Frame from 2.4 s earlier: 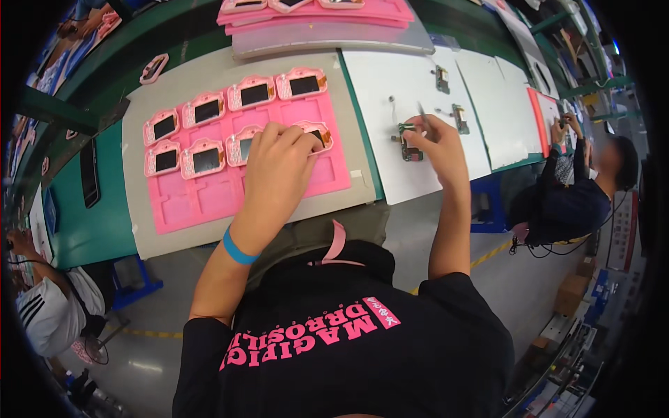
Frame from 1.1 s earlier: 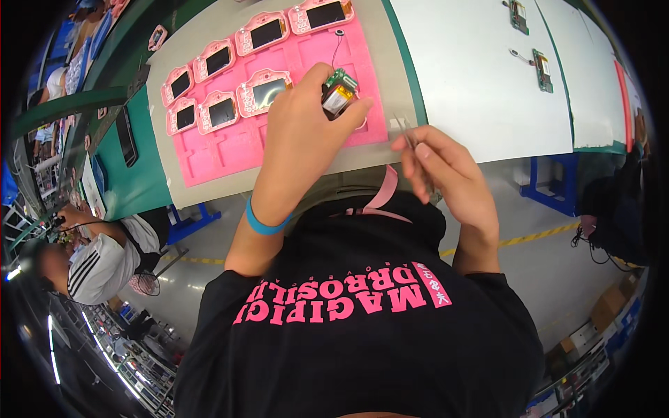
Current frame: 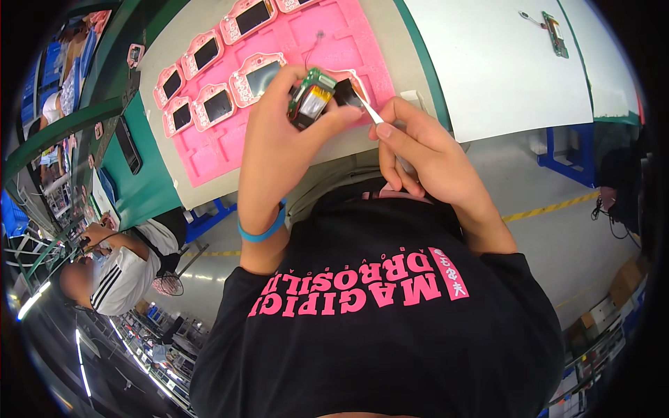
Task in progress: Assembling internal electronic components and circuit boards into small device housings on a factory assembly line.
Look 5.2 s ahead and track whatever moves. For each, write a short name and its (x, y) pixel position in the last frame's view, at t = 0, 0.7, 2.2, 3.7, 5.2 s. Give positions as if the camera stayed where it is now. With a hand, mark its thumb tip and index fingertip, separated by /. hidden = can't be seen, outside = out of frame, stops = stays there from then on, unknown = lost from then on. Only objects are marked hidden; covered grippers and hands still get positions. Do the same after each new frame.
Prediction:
metal tweezers: (377, 119) (370, 122) (364, 110) (515, 61) (366, 140)
pink housing with screen: (345, 92) (345, 92) (333, 106) (148, 17) hidden
green circuit board with battery: (311, 99) (318, 114) (325, 112) (147, 16) hidden
green circuit board with battery: hidden hidden hidden (502, 73) (296, 121)
left hand: (341, 105)/(328, 89) (337, 122)/(342, 102) (325, 135)/(327, 85) (336, 157)/(344, 143) (311, 126)/(302, 117)
right hand: (380, 127)/(376, 137) (380, 138)/(384, 142) (376, 114)/(351, 96) (494, 77)/(505, 52) (370, 158)/(361, 158)

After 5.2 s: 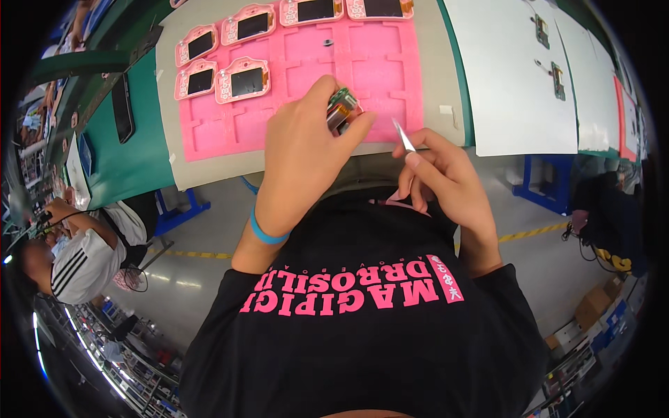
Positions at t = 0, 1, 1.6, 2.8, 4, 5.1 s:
metal tweezers: (406, 141) (361, 159) (362, 157) hidden (407, 124) (541, 96)
pink housing with screen: (338, 132) (338, 132) (338, 132) (338, 132) (290, 103) hidden
pink housing with screen: (244, 82) (244, 82) (244, 82) (244, 82) (244, 82) (325, 106)
green circuit board with battery: (341, 110) (312, 149) (313, 145) (345, 130) (291, 103) hidden
green circuit board with battery: (557, 80) (557, 80) (557, 80) (557, 80) (557, 80) (565, 95)
left hand: (355, 118)/(348, 108) (331, 157)/(332, 148) (334, 149)/(339, 137) (340, 101)/(364, 93) (278, 139)/(257, 79) (316, 133)/(327, 120)
right hand: (408, 158)/(396, 157) (367, 174)/(370, 176) (368, 173)/(373, 172) (390, 149)/(380, 122) (397, 130)/(399, 123) (555, 86)/(559, 82)

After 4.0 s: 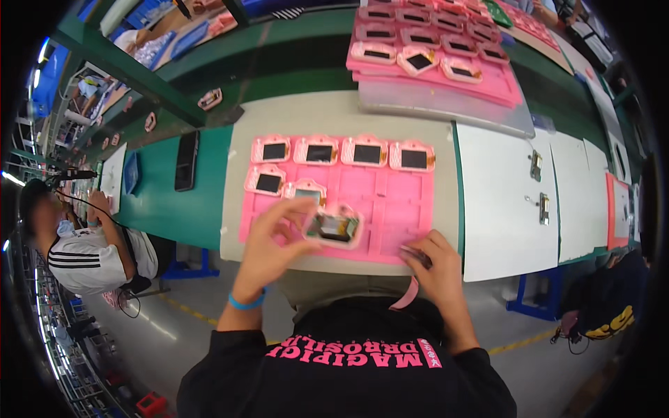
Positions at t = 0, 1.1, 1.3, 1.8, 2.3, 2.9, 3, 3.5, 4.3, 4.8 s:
metal tweezers: (414, 253) (521, 225) (538, 219) (410, 271) (414, 257) (399, 270) (394, 272) (383, 254) (380, 262) (407, 257)
pink housing with screen: (306, 193) (358, 234) (371, 239) stops
green circuit board with battery: (544, 208) (550, 212) (513, 242) (355, 275) (356, 235) (359, 220) (356, 220) (346, 231) (345, 249) (364, 255)
left hand: (319, 250)/(314, 201) (348, 252)/(358, 245) (374, 277)/(382, 267) (370, 276)/(377, 276) (374, 238)/(377, 243) (376, 230)/(374, 219) (376, 231)/(372, 217) (362, 240)/(362, 226) (362, 255)/(366, 242) (374, 241)/(378, 233)
right hand: (405, 257)/(408, 252) (541, 207)/(546, 201) (517, 235)/(521, 224) (401, 284)/(393, 273) (420, 263)/(406, 260) (400, 269)/(390, 271) (394, 266)/(383, 269) (387, 265)/(383, 269) (383, 278)/(388, 278) (405, 275)/(405, 266)

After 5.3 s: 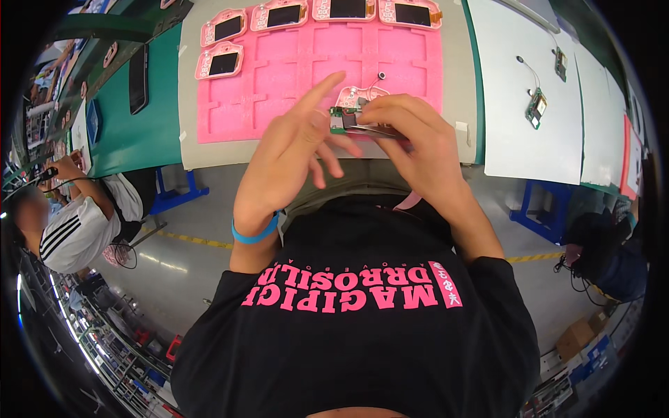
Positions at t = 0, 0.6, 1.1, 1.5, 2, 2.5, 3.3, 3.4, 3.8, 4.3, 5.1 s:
metal tweezers: (376, 131) (388, 122) (430, 117) hidden hidden hidden (427, 135) (423, 135) (401, 147) (390, 148) (380, 139)
pink housing with screen: (361, 107) (370, 112) (289, 38) outside outside outside hidden hidden hidden hidden hidden
pink housing with screen: (280, 16) (280, 16) (280, 16) (280, 16) (306, 44) (363, 104) stops
green circuit board with battery: (353, 119) (373, 114) (291, 40) outside outside outside hidden hidden hidden hidden hidden
green circuit board with battery: (536, 108) (536, 108) (536, 108) (536, 108) (542, 109) (448, 146) (332, 124) (347, 110) (356, 87) (350, 89) (338, 117)
left hand: (315, 104)/(339, 94) (351, 133)/(353, 80) (266, 52)/(253, 17) (277, 7)/outside (300, 66)/(309, 54) (409, 175)/(407, 156) (356, 137)/(350, 142) (368, 126)/(360, 128) (370, 102)/(363, 91) (363, 105)/(357, 88) (349, 120)/(357, 114)
right hand: (381, 138)/(372, 123) (384, 132)/(377, 111) (410, 124)/(416, 109) (495, 112)/(498, 103) (537, 116)/(546, 95) (483, 134)/(481, 122) (429, 147)/(410, 142) (430, 148)/(410, 146) (403, 149)/(386, 153) (390, 144)/(376, 156) (387, 159)/(388, 164)

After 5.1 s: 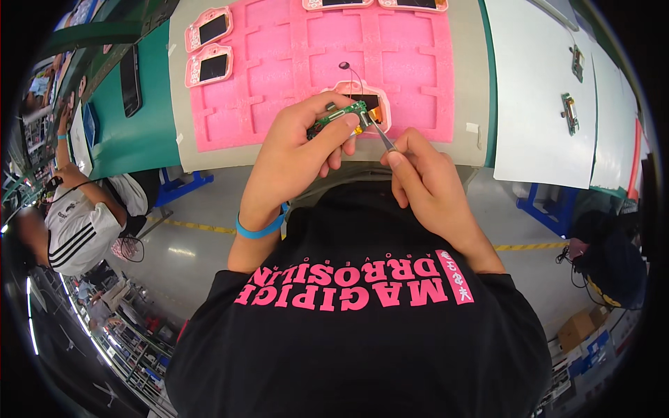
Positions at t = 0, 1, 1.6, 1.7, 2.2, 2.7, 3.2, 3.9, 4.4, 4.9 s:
metal tweezers: (385, 139) (396, 142) (383, 150) (383, 140) (372, 133) (379, 124) (379, 119) (412, 117) (577, 133) (545, 128)
pink housing with screen: (362, 107) (362, 107) (362, 107) (362, 107) (362, 107) (354, 105) (363, 102) outside outside outside
pink housing with screen: (210, 66) (210, 66) (210, 66) (210, 66) (210, 66) (210, 66) (210, 66) (209, 67) (209, 68) (359, 87)
green circuit board with battery: (339, 119) (357, 115) (360, 138) (363, 129) (346, 120) (352, 110) (362, 104) outside outside outside
green circuit board with battery: hidden hidden hidden hidden hidden hidden hidden (582, 122) (579, 113) (539, 112)
left hand: (351, 122)/(360, 113) (370, 123)/(374, 104) (352, 87)/(376, 67) (349, 88)/(374, 66) (326, 113)/(342, 72) (323, 130)/(321, 72) (356, 131)/(346, 74) (255, 10)/outside (217, 87)/(215, 58) (381, 105)/(383, 106)
right hand: (392, 161)/(393, 166) (406, 165)/(398, 167) (398, 139)/(375, 124) (397, 139)/(371, 125) (386, 132)/(362, 118) (385, 132)/(366, 110) (390, 123)/(370, 96) (398, 122)/(402, 109) (570, 123)/(571, 113) (571, 152)/(569, 153)

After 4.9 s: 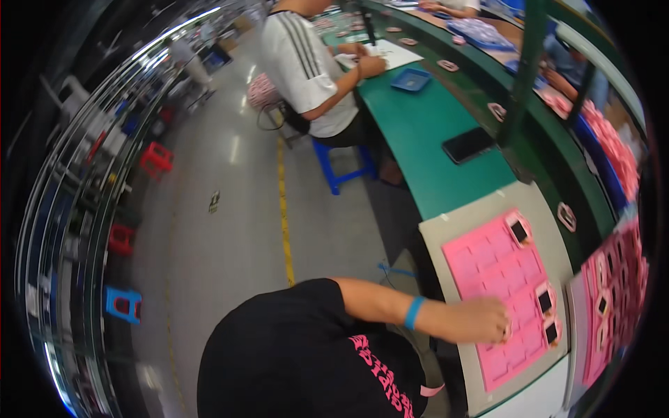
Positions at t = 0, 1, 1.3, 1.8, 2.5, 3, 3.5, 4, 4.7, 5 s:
metal tweezers: outside (491, 365) (488, 362) (468, 356) (470, 351) (479, 342) stops
green circuit board with battery: (525, 402) (495, 328) (511, 324) (515, 321) (514, 320) (506, 317) stops
left hand: (492, 339)/(492, 340) (476, 337)/(475, 332) (491, 333)/(494, 322) (494, 326)/(506, 311) (494, 324)/(508, 309) (485, 318)/(497, 308) (484, 321)/(492, 317) stops
right hand: outside (486, 369)/(480, 360) (487, 369)/(482, 360) (475, 351)/(470, 345) (476, 346)/(471, 345) (474, 348)/(471, 348) (470, 350)/(471, 352) stops

